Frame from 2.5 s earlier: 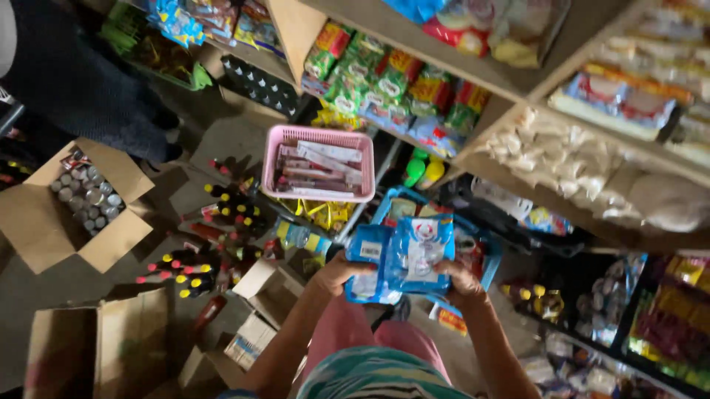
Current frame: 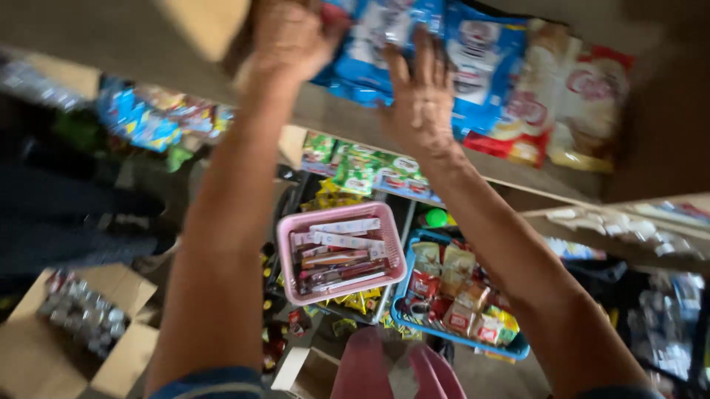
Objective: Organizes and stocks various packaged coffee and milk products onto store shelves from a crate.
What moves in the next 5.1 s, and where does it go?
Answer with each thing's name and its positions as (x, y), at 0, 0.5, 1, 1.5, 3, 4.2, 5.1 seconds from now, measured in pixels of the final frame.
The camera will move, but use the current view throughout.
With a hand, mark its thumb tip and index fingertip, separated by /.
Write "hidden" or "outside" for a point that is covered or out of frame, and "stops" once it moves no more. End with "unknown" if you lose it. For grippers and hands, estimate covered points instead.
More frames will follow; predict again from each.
bunch of large blue Bear Brand milk pouches: (372, 44) (360, 54) (418, 99) stops
bunch of Coffee-mate creamer pouches: (464, 288) (464, 288) (464, 288) (464, 288) (465, 316) (482, 359) (501, 360)
left hand: (343, 21)/(318, 14) (373, 58)/(355, 5) (399, 280)/(385, 259) (374, 389)/(376, 381) (435, 331)/(431, 329) (431, 308)/(423, 304) (464, 350)/(467, 340)
right hand: (377, 103)/(394, 43) (367, 109)/(400, 44) (408, 311)/(419, 286) outside (467, 339)/(477, 331) (480, 372)/(481, 365) (492, 388)/(495, 374)

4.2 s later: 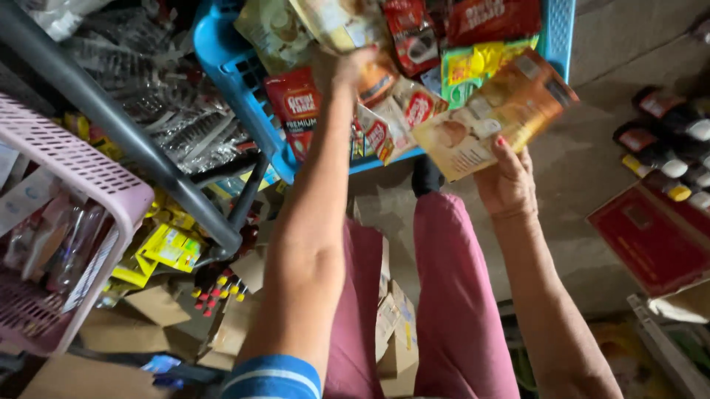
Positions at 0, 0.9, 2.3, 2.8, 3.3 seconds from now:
bunch of Coffee-mate creamer pouches: (488, 113) outside hidden hidden hidden
left hand: (371, 47)/(361, 46) (369, 212)/(372, 163) outside unknown
right hand: (497, 142)/(501, 113) (452, 351)/(448, 299) unknown

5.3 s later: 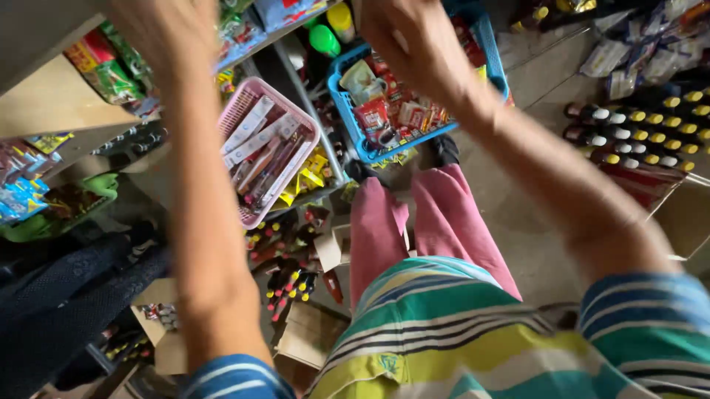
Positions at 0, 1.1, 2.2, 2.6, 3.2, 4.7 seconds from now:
tan and orange creamer pouch: (361, 81) (361, 81) (360, 114) (379, 114) (425, 96) (489, 143)
red Great Taste coffee pouch: (375, 120) (385, 138) (369, 152) (369, 152) (362, 143) (420, 118)
left hand: outside (385, 134)/(381, 130) (365, 121)/(351, 120) (371, 110)/(364, 108) (388, 154)/(384, 150) (463, 137)/(452, 118)
right hand: (367, 24)/(376, 25) (461, 225)/(466, 221) (452, 224)/(458, 210) (401, 135)/(405, 126) (420, 112)/(422, 110) (478, 174)/(475, 171)

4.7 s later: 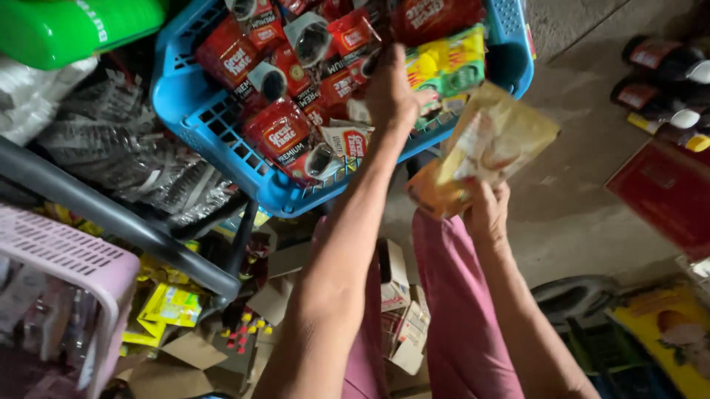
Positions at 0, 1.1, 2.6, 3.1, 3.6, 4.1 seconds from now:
tan and orange creamer pouch: (486, 146) (464, 157) (470, 104) (443, 91) (361, 101) (361, 101)
bunch of blue milk powder packets: hidden hidden hidden (273, 41) (271, 61) (275, 73)
green and yellow sachet strip: (446, 67) (60, 124) stops
left hand: (430, 95)/(398, 55) (407, 47)/outside outside (282, 60)/(259, 40) (283, 77)/(248, 73) (285, 91)/(259, 80)
right hand: (469, 183)/(462, 174) (452, 185)/(444, 180) (455, 134)/(454, 120) (432, 122)/(432, 103) outside (399, 3)/outside

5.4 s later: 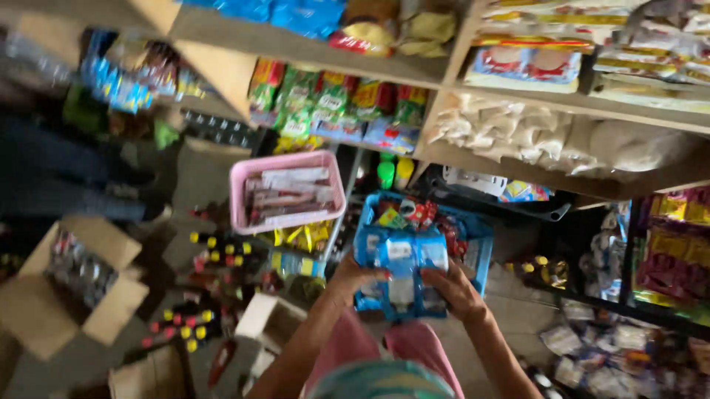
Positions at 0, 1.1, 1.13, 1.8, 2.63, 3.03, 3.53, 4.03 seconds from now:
bunch of blue milk powder packets: (399, 272) (275, 14) outside outside outside outside outside hidden
left hand: (387, 276)/(383, 244) (215, 8)/(216, 4) outside outside outside outside outside outside
right hand: (427, 274)/(415, 263) (336, 15)/(337, 3) outside outside outside outside outside (348, 125)/(363, 80)

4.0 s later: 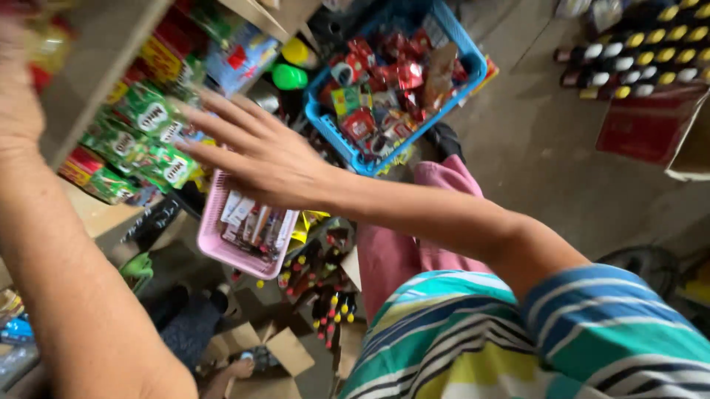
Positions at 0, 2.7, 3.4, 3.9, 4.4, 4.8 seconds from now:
small blue milk powder packets: hidden (415, 73) (430, 147) (424, 166) stops
left hand: (21, 31)/(28, 27) (401, 84)/(401, 75) (424, 167)/(421, 165) (379, 85)/(380, 75) (374, 96)/(376, 90) (383, 88)/(384, 82)
right hand: (230, 178)/(178, 134) (410, 168)/(409, 162) (445, 147)/(430, 149) (429, 166)/(422, 163) stops

